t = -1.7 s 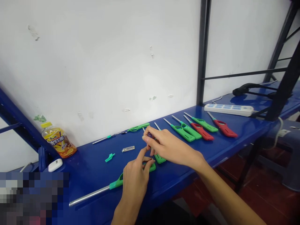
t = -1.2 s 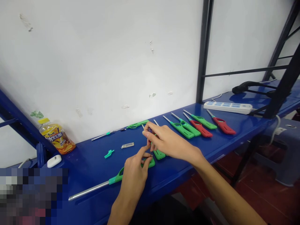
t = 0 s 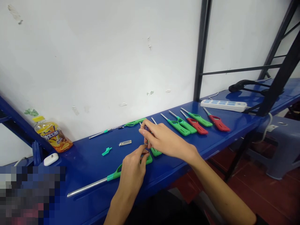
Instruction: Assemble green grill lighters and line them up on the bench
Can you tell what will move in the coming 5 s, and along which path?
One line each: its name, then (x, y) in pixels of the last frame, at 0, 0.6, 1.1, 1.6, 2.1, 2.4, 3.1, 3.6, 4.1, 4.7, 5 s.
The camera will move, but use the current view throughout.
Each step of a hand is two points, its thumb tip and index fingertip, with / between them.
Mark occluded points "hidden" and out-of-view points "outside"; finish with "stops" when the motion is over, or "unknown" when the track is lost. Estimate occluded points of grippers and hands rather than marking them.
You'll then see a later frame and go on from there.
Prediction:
green grill lighter: (119, 171) (119, 171) (118, 173) (118, 173) (118, 174) (119, 173) (119, 173) (127, 179) (174, 140) (169, 132) (172, 132)
small dark screwdriver: (147, 135) (148, 135) (144, 136) (143, 136) (146, 132) (151, 129) (149, 153) (164, 132) (196, 115) (195, 114) (185, 117)
left hand: (146, 153)/(150, 148) (147, 156)/(151, 151) (145, 164)/(149, 156) (144, 164)/(149, 155) (145, 164)/(149, 156) (145, 165)/(146, 154) (145, 165)/(147, 154) (150, 173)/(157, 161) (208, 170)/(211, 160) (173, 148)/(180, 145) (141, 132)/(145, 131)
right hand: (142, 130)/(143, 136) (142, 132)/(143, 137) (139, 135)/(141, 140) (138, 135)/(140, 140) (141, 128)/(144, 134) (142, 128)/(150, 136) (148, 155)/(152, 159) (159, 135)/(164, 141) (185, 116)/(188, 122) (185, 116)/(190, 123) (173, 120)/(176, 125)

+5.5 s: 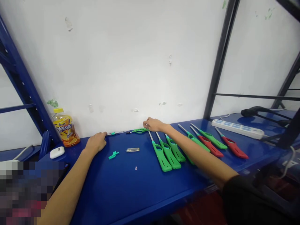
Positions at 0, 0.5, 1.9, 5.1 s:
metal lighter tube with teal collar and wires: (113, 134) (113, 137) (117, 122) (108, 151)
green lighter shell half with inner ribs: (141, 131) (140, 131) (137, 130) (123, 192)
green lighter shell half, smooth cover: (142, 129) (140, 130) (136, 128) (139, 169)
left hand: (109, 141)/(107, 136) (112, 143)/(110, 138) (119, 128)/(117, 121) unknown
right hand: (145, 131)/(144, 126) (143, 136)/(142, 133) (145, 132)/(143, 134) (138, 152)/(141, 156)

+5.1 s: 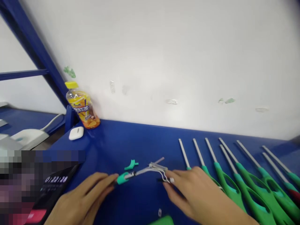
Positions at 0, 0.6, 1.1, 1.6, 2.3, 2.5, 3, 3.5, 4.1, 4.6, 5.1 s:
small dark screwdriver: hidden hidden hidden hidden (169, 203) (170, 200) (169, 191) (168, 207) outside hidden hidden
metal lighter tube with teal collar and wires: (123, 179) (90, 215) (87, 211) (84, 209) (85, 219) (86, 216) (86, 216) outside outside outside outside
green lighter shell half with inner ribs: (163, 221) (163, 221) (163, 221) (163, 221) (163, 221) (163, 221) (163, 221) (163, 221) (163, 221) outside outside
green lighter shell half, smooth cover: (164, 219) outside outside (177, 175) hidden hidden hidden hidden hidden hidden hidden
right hand: (166, 181)/(170, 190) outside/(161, 220) outside (165, 165)/(171, 160) (155, 218)/(160, 214) (159, 214)/(168, 214) (158, 197)/(163, 195) (150, 221)/(149, 216) outside outside outside

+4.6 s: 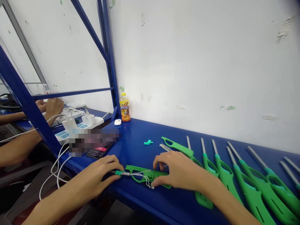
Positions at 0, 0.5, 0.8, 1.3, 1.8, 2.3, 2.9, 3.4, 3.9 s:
left hand: (120, 175)/(125, 174) (119, 168)/(128, 168) (120, 169)/(127, 166) (117, 166)/(123, 174) (122, 169)/(127, 172) (126, 174)/(131, 178) (126, 174)/(133, 177) (126, 174)/(135, 176) (127, 173)/(135, 175)
right hand: (151, 185)/(156, 172) (154, 186)/(154, 171) (155, 187)/(155, 172) (155, 187)/(154, 172) (154, 186)/(156, 174) (149, 187)/(157, 173) (151, 185)/(154, 181) (152, 173)/(155, 175) (154, 175)/(152, 175)

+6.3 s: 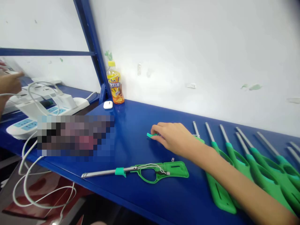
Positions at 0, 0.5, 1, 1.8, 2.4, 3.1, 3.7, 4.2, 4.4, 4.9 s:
small dark screwdriver: hidden (177, 133) (188, 137) (180, 184) (184, 181) (190, 185) (196, 180) (198, 183) (190, 184) (191, 180)
metal lighter tube with teal collar and wires: (120, 171) (120, 171) (120, 171) (131, 168) (129, 168) (128, 168) (132, 166) (137, 162) stops
green lighter shell half with inner ribs: (161, 171) (161, 171) (161, 171) (159, 179) (163, 180) (166, 186) (169, 186) (170, 187) (167, 185) (167, 182)
teal plastic trigger: (152, 135) (156, 144) (154, 150) (150, 189) (155, 186) (159, 191) (164, 189) (164, 186) (162, 185) (165, 182)
right hand: (154, 136)/(154, 135) (155, 150)/(154, 150) (166, 136)/(169, 145) (168, 181)/(165, 183) (172, 178)/(168, 182) (173, 181)/(167, 189) (174, 181)/(173, 192) (175, 182)/(170, 186) (173, 184)/(167, 184) (174, 177)/(170, 179)

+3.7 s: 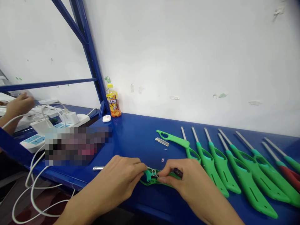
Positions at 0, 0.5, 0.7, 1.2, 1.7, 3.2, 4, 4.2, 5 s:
small dark screwdriver: (178, 172) (179, 174) (175, 178) (176, 174) (175, 174) (175, 178) (172, 176) stops
left hand: (141, 171)/(147, 177) (141, 167)/(147, 173) (137, 167)/(146, 173) (134, 169)/(148, 173) (139, 166)/(150, 169) (139, 171)/(143, 181) (145, 178)/(148, 182) stops
right hand: (161, 176)/(159, 183) (162, 176)/(157, 179) (161, 180)/(156, 180) (162, 175)/(158, 176) (163, 169)/(158, 171) (163, 176)/(160, 182) (164, 174)/(160, 181) (165, 174)/(160, 181) (160, 175)/(158, 180)

